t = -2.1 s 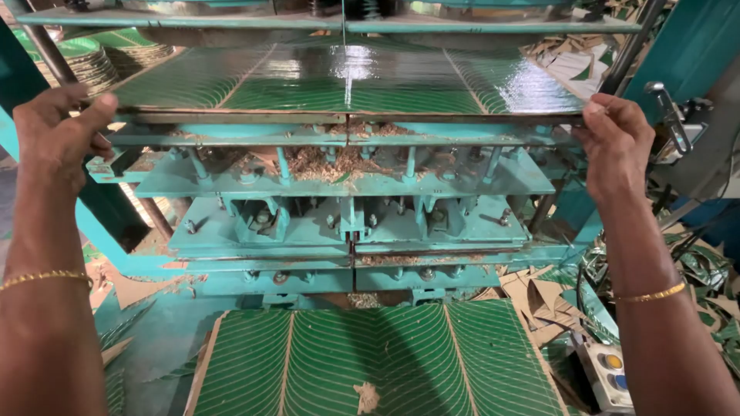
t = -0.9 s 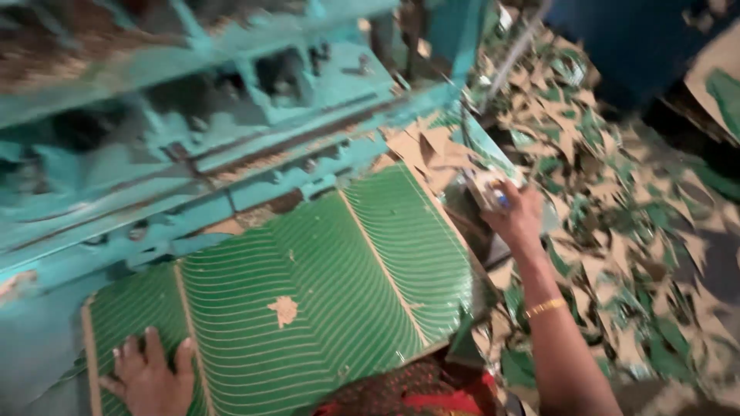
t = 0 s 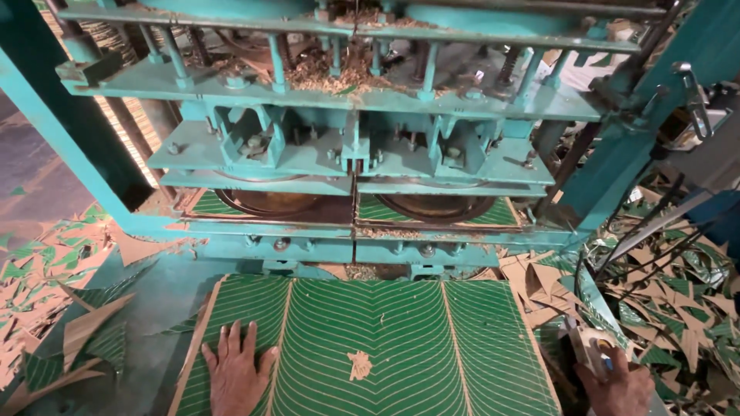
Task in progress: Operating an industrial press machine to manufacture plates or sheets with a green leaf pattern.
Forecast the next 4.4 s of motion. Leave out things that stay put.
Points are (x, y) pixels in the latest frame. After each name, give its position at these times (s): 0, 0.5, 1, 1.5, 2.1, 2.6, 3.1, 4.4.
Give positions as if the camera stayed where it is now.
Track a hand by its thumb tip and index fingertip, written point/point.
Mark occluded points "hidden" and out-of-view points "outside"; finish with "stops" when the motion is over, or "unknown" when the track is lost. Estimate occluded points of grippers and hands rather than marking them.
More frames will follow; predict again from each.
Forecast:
green leaf-pattern sheet: (370, 349) (370, 349) (399, 363) (378, 365) (388, 371) (381, 359) (393, 343) (425, 284)
left hand: (273, 348)/(249, 325) (285, 346)/(256, 319) (220, 353)/(185, 350) (187, 353)/(187, 354) (190, 350)/(181, 352) (193, 367)/(184, 376) (190, 414)/(186, 390) (180, 260)/(163, 260)
right hand: (579, 370)/(604, 350) (575, 368)/(602, 352) (608, 397)/(621, 399) (576, 408)/(585, 403) outside (573, 410)/(580, 412) outside (603, 381)/(607, 372)

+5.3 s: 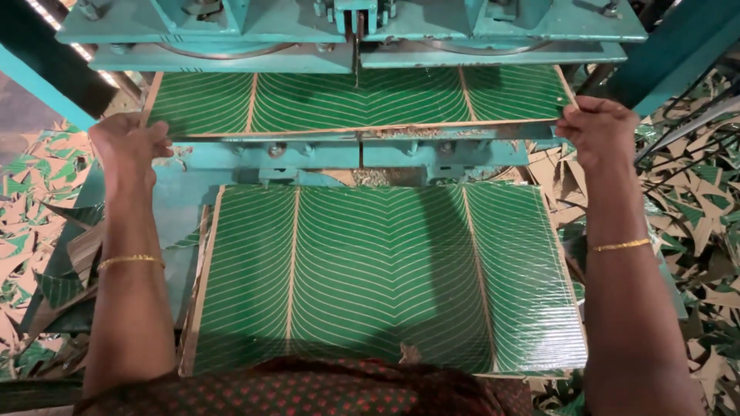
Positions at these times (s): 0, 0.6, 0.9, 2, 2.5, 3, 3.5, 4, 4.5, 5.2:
green leaf-pattern sheet: (387, 277) (387, 277) (387, 277) (387, 277) (387, 277) (415, 269) (438, 258) (438, 250) stops
left hand: (160, 121)/(153, 116) (169, 114)/(165, 110) (214, 176)/(195, 161) (254, 271)/(224, 249) (252, 269)/(221, 247) (284, 277)/(235, 249) (237, 275)/(230, 273) (239, 283)/(232, 277) (237, 274)/(226, 274) (228, 283)/(222, 286)
right hand: (572, 106)/(578, 98) (564, 104)/(570, 101) (585, 159)/(604, 144) (609, 270)/(643, 262) (612, 270)/(648, 261) (622, 272)/(640, 263) (610, 300)/(638, 303) (606, 283)/(611, 280) (617, 299)/(619, 298) (631, 321)/(622, 313)

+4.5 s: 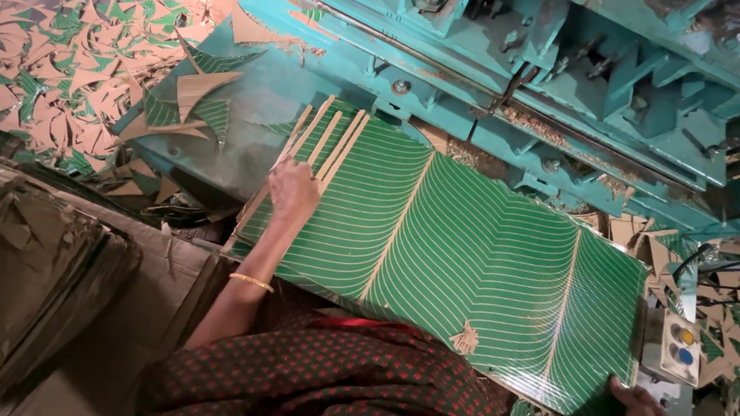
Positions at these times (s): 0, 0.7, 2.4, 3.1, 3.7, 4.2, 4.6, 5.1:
green leaf-pattern sheet: (486, 260) (480, 259) (521, 210) (505, 207) (518, 212) (540, 198) (534, 202) (518, 203)
green leaf-pattern sheet: hidden hidden hidden hidden hidden (525, 262) (549, 256) (563, 273)
left hand: (319, 181)/(310, 176) (314, 185)/(307, 185) (367, 136)/(347, 124) (567, 253)/(530, 237) (577, 256)/(570, 251) (596, 216)/(610, 210) (585, 286)/(615, 224) (591, 282)/(639, 250)
right hand: (613, 378)/(615, 378) (613, 402)/(608, 392) unknown

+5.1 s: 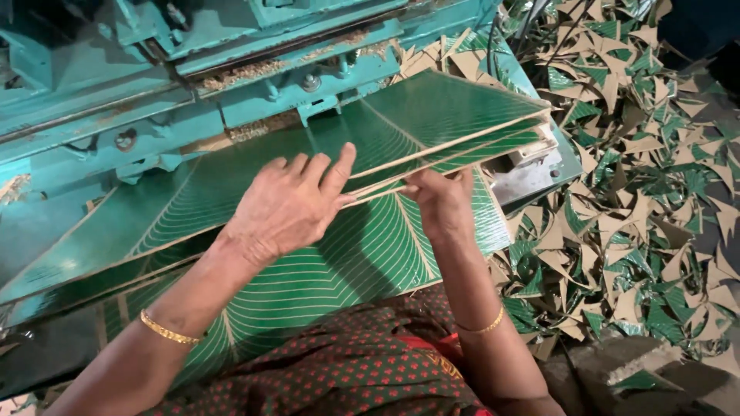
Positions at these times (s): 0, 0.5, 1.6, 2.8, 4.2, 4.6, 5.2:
green leaf-pattern sheet: (301, 156) (285, 141) (301, 250) (203, 42) outside outside outside
green leaf-pattern sheet: (370, 185) (322, 217) (286, 228) stops
left hand: (344, 204)/(345, 147) (276, 160)/(291, 125) (40, 358)/(39, 385) outside outside unknown
right hand: (415, 174)/(430, 149) (400, 222)/(411, 220) (510, 186)/(501, 175) unknown

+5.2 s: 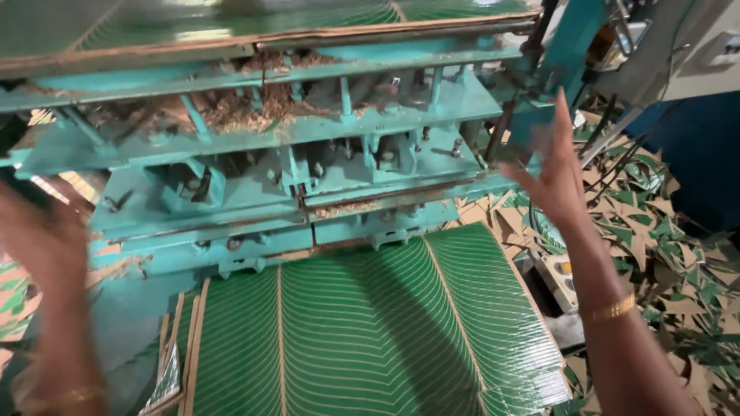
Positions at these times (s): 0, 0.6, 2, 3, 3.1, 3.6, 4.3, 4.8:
green leaf-pattern sheet: (370, 335) (370, 335) (370, 335) (373, 342) (370, 340) (372, 286) (371, 308) (332, 302)
right hand: (502, 172)/(557, 101) (549, 297)/(566, 283) (560, 300)/(583, 291) (554, 345)/(554, 340) (557, 344)/(555, 340) (566, 330)/(572, 316) (532, 353)/(533, 336) (528, 329)/(527, 323)

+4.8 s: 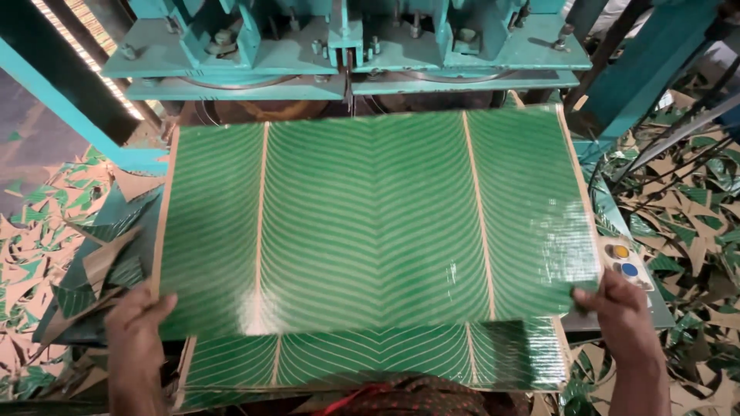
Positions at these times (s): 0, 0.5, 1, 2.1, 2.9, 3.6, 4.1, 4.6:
green leaf-pattern sheet: (376, 222) (373, 122) (370, 114) (376, 110) (376, 110) hidden hidden hidden
green leaf-pattern sheet: (376, 356) (376, 356) (376, 356) (376, 356) (376, 356) (376, 356) (376, 356) (398, 283)
left hand: (172, 298)/(165, 278) (149, 137)/(148, 136) (177, 128)/(177, 123) (223, 170)/(202, 157) (273, 273)/(252, 251) (266, 275)/(241, 253) (286, 270)/(252, 245) (252, 284)/(236, 282)
right hand: (578, 294)/(578, 288) (579, 119)/(575, 110) (547, 115)/(555, 121) (563, 163)/(585, 147) (625, 290)/(656, 279) (612, 289)/(647, 284) (618, 295)/(649, 285) (617, 325)/(618, 314)

